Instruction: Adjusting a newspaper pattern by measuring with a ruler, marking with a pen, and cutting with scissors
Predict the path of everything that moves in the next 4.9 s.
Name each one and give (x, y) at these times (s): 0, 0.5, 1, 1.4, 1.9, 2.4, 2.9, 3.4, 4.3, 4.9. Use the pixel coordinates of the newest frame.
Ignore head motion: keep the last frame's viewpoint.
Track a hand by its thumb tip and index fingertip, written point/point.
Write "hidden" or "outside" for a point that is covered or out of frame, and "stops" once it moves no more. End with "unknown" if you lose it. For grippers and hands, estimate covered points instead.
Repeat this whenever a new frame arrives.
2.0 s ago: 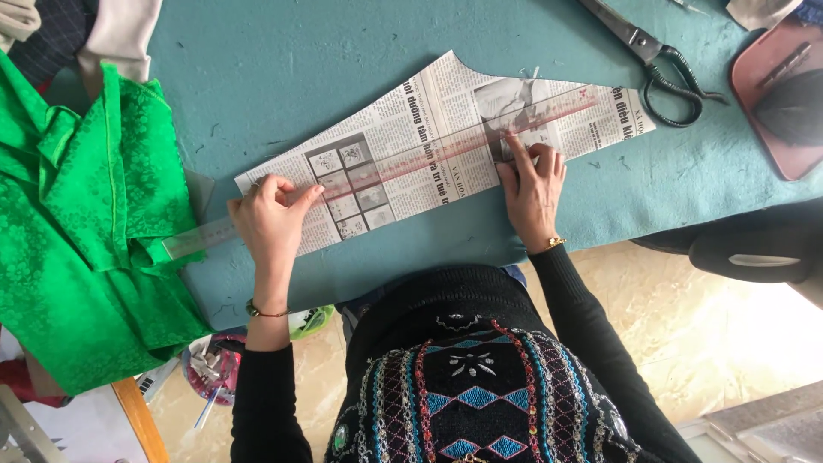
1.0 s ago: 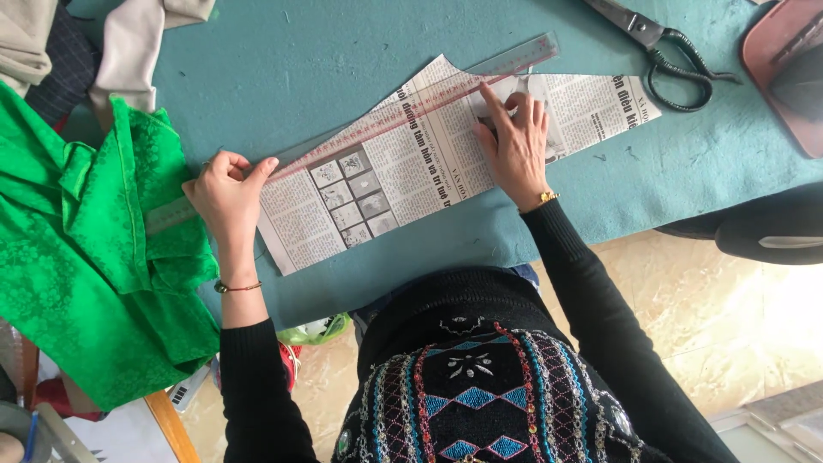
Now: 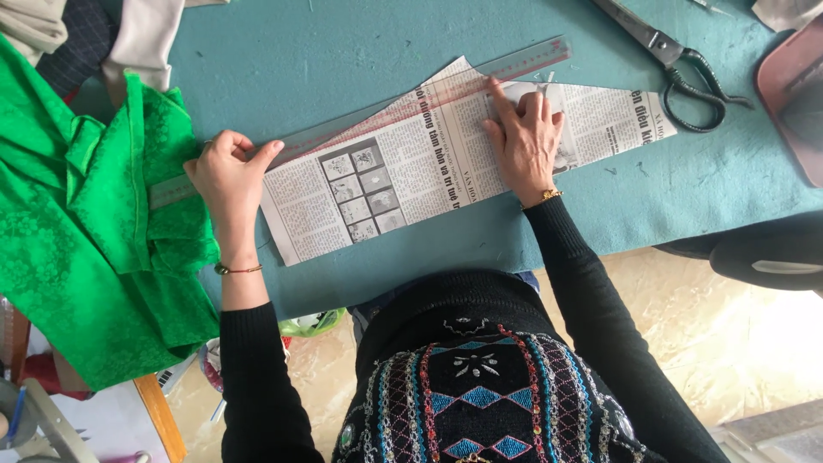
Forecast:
clear plastic ruler with red markings: (360, 122) (359, 123) (338, 133) (329, 142) (331, 141) (338, 140) (247, 56) (251, 97) stops
newspaper sleeve pattern: (447, 156) (447, 156) (447, 156) (447, 156) (447, 156) (447, 156) (447, 156) (452, 156) (451, 85) (513, 60)
left hand: (281, 145)/(253, 154) (284, 143)/(256, 152) (236, 159)/(219, 163) (213, 174)/(197, 175) (213, 174)/(199, 175) (270, 178)/(228, 163) (200, 133)/(154, 119) (392, 155)/(371, 124) (391, 119)/(387, 113) (482, 134)/(453, 107)
right hand: (485, 119)/(495, 79) (485, 119)/(492, 81) (484, 120)/(488, 84) (477, 123)/(482, 86) (483, 121)/(483, 88) (485, 120)/(491, 84) (499, 131)/(514, 90) (576, 196)/(596, 170) (571, 209)/(548, 171) (549, 180)/(538, 161)

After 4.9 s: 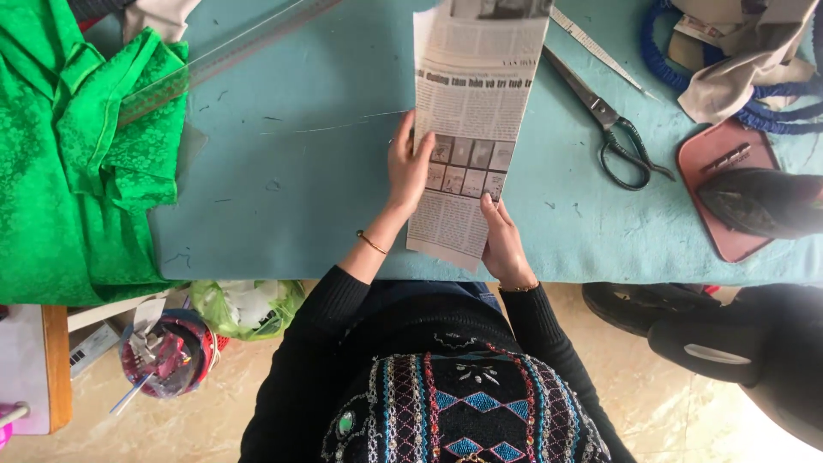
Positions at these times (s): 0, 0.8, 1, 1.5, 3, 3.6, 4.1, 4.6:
newspaper sleeve pattern: (476, 90) (494, 97) (497, 95) (501, 95) (508, 94) stops
left hand: (433, 133)/(415, 108) (436, 132)/(429, 113) (443, 136)/(433, 115) (445, 137)/(433, 119) (448, 161)/(437, 153) (447, 163)/(439, 159) (445, 170)/(443, 168) (442, 199)/(432, 201)
right hand: (492, 200)/(488, 186) (496, 162)/(451, 157) (498, 159)/(453, 155) (547, 173)/(505, 167) (556, 209)/(511, 198) (561, 231)/(512, 217) stops

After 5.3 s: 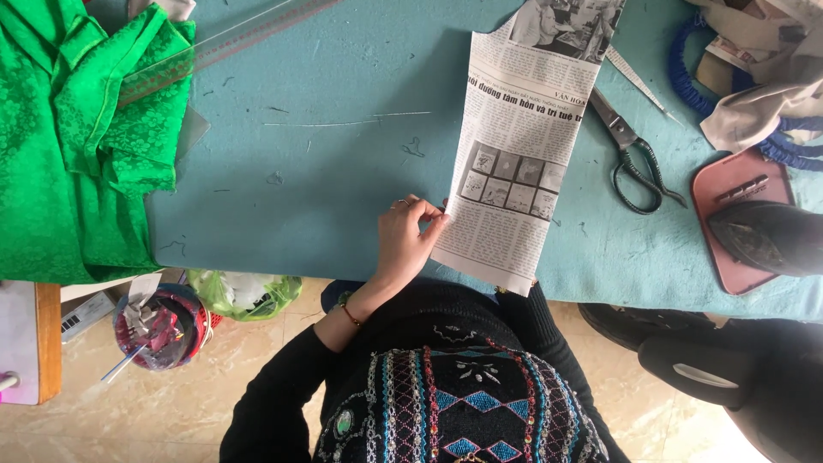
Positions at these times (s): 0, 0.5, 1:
newspaper sleeve pattern: (527, 103) (510, 87) (506, 91)
left hand: (448, 217)/(437, 222) (415, 190)/(409, 182) (427, 192)/(414, 171)
right hand: (551, 199)/(493, 176) (517, 188)/(489, 173) (502, 194)/(477, 189)

